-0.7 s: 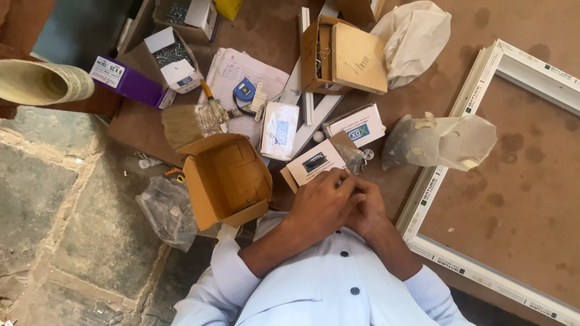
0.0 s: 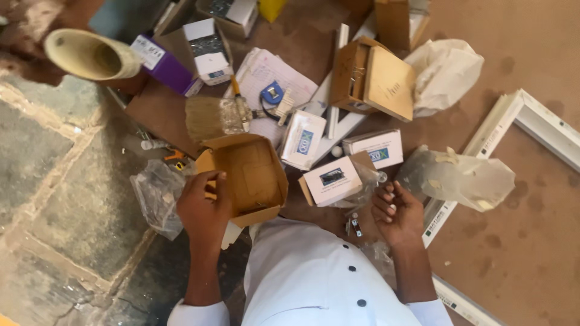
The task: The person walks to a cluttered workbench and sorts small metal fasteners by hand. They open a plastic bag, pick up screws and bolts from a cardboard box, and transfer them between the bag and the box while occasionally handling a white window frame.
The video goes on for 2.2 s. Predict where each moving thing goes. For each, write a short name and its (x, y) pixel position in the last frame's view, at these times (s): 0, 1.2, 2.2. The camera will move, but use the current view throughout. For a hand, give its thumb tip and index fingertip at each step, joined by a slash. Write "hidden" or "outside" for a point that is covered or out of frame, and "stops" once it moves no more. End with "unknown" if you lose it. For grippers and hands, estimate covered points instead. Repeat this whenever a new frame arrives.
left hand: (224, 177)/(221, 175) (152, 242)/(142, 243) (228, 191)/(211, 181)
right hand: (398, 182)/(393, 191) outside (363, 200)/(365, 187)

